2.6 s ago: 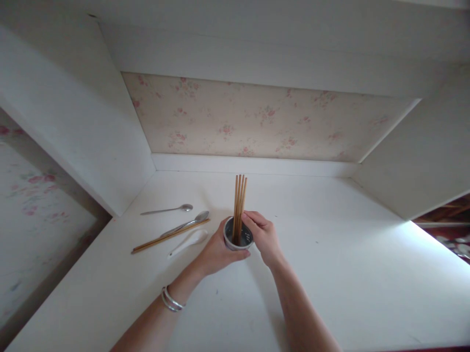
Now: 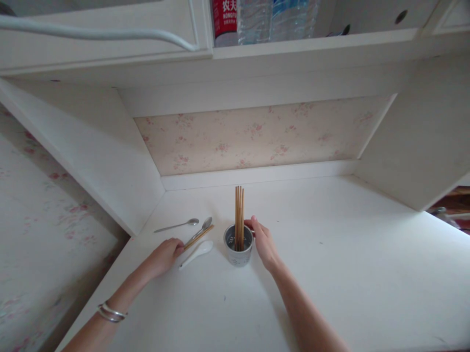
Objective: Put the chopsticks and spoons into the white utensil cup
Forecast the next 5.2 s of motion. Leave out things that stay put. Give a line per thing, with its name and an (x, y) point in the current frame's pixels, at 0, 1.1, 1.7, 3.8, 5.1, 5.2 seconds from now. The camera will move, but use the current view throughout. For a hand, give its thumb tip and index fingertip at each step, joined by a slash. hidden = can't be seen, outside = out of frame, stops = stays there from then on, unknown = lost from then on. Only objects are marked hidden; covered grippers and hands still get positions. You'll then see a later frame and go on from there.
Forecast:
white perforated utensil cup: (239, 246) (239, 246) (239, 246) (228, 245) (239, 247) (240, 246)
wooden chopstick: (186, 246) (226, 209) (234, 217) hidden hidden hidden
wooden chopstick: (187, 243) (187, 243) (187, 243) (221, 189) hidden hidden
left hand: (184, 247)/(184, 252) (230, 213)/(231, 214) (233, 227)/(234, 218) (239, 255)/(237, 229) (243, 263)/(240, 228) (235, 257)/(234, 226)
right hand: (253, 217)/(240, 224) (256, 216)/(240, 222) (253, 218)/(237, 221) (217, 211)/(218, 199) (246, 227)/(239, 225) (247, 227)/(239, 225)

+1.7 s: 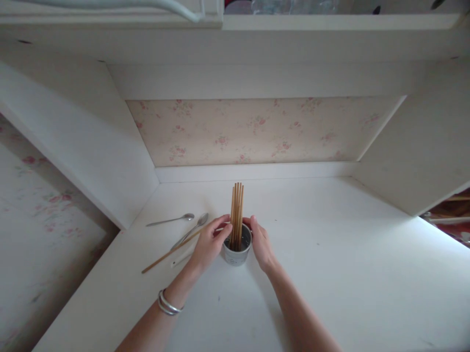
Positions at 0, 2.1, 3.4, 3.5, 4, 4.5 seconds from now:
white perforated utensil cup: (236, 245) (226, 244) (237, 246) stops
wooden chopstick: (175, 249) (217, 186) hidden hidden hidden hidden
oval metal spoon: (191, 231) (191, 231) (191, 231) (191, 231) (198, 225) (208, 196)
left hand: (231, 226)/(232, 216) (237, 257)/(235, 228) (241, 265)/(239, 227) (233, 258)/(232, 224) (197, 229)/(193, 232) (214, 197)/(208, 196)
right hand: (253, 217)/(235, 220) (217, 211)/(219, 197) (245, 227)/(238, 224) (246, 227)/(238, 224) (249, 225)/(239, 227) (251, 225)/(241, 227)

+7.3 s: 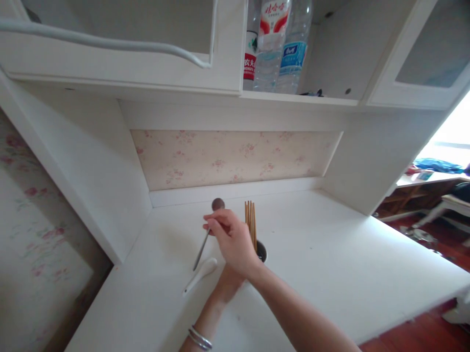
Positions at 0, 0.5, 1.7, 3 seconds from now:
white perforated utensil cup: (259, 254) (253, 260) (252, 261) (256, 263)
long round metal spoon: (209, 232) (272, 233) (262, 232) (262, 232)
white ceramic spoon: (201, 274) (201, 274) (204, 266) (246, 255)
left hand: (255, 263)/(250, 244) (260, 267)/(251, 241) (204, 271)/(209, 267) (255, 249)/(249, 243)
right hand: (212, 220)/(209, 218) (275, 226)/(279, 230) (260, 247)/(256, 239) (258, 257)/(257, 237)

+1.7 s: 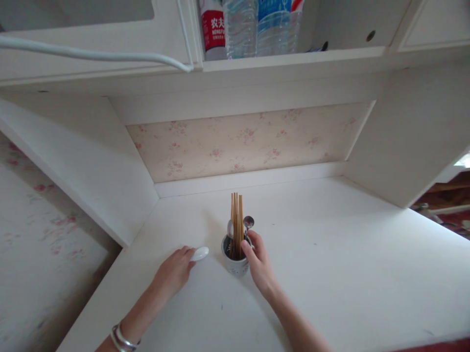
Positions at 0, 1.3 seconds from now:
white ceramic spoon: (196, 255) (233, 247)
left hand: (192, 261)/(198, 256) (237, 244)/(234, 237)
right hand: (244, 242)/(244, 233) (239, 253)/(243, 231)

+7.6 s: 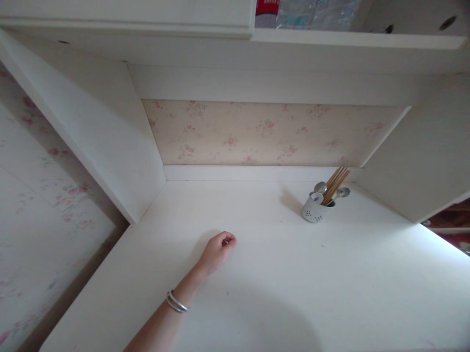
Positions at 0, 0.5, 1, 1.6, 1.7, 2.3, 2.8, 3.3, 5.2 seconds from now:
white perforated utensil cup: (315, 208) (315, 208) (315, 208) (314, 206) (309, 209) (221, 262) (229, 266) (232, 272) (243, 229)
bunch of wooden chopsticks: (334, 186) (334, 186) (334, 186) (332, 184) (326, 186) (200, 221) (191, 233) (198, 222) (187, 205)
oval metal spoon: (320, 189) (320, 189) (320, 189) (319, 188) (313, 188) (213, 222) hidden hidden (199, 197)
long round metal spoon: (340, 194) (340, 194) (340, 194) (338, 192) (333, 194) hidden hidden hidden (185, 196)
white ceramic spoon: (316, 198) (316, 198) (316, 198) (315, 196) (309, 197) (218, 228) (199, 228) (202, 208) (194, 195)
left hand: (236, 240)/(237, 243) (236, 240)/(237, 242) (235, 240)/(237, 242) (236, 239)/(237, 242) (236, 238)/(236, 241) (204, 217)/(220, 214) (194, 216)/(194, 219) (208, 205)/(203, 204) unknown

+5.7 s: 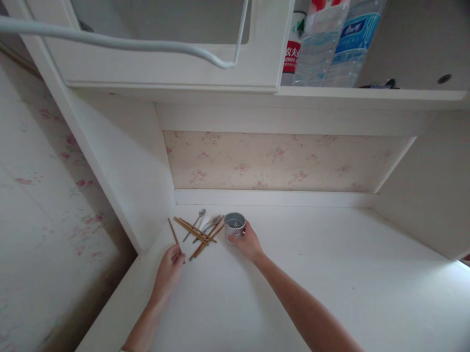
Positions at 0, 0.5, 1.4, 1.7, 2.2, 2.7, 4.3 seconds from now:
white perforated utensil cup: (241, 236) (227, 215) (231, 219) stops
left hand: (184, 252)/(182, 247) (184, 250)/(184, 247) (221, 252)/(217, 259) (258, 264)/(253, 279) (259, 268)/(251, 282) (258, 269)/(250, 282) (217, 225)/(209, 216)

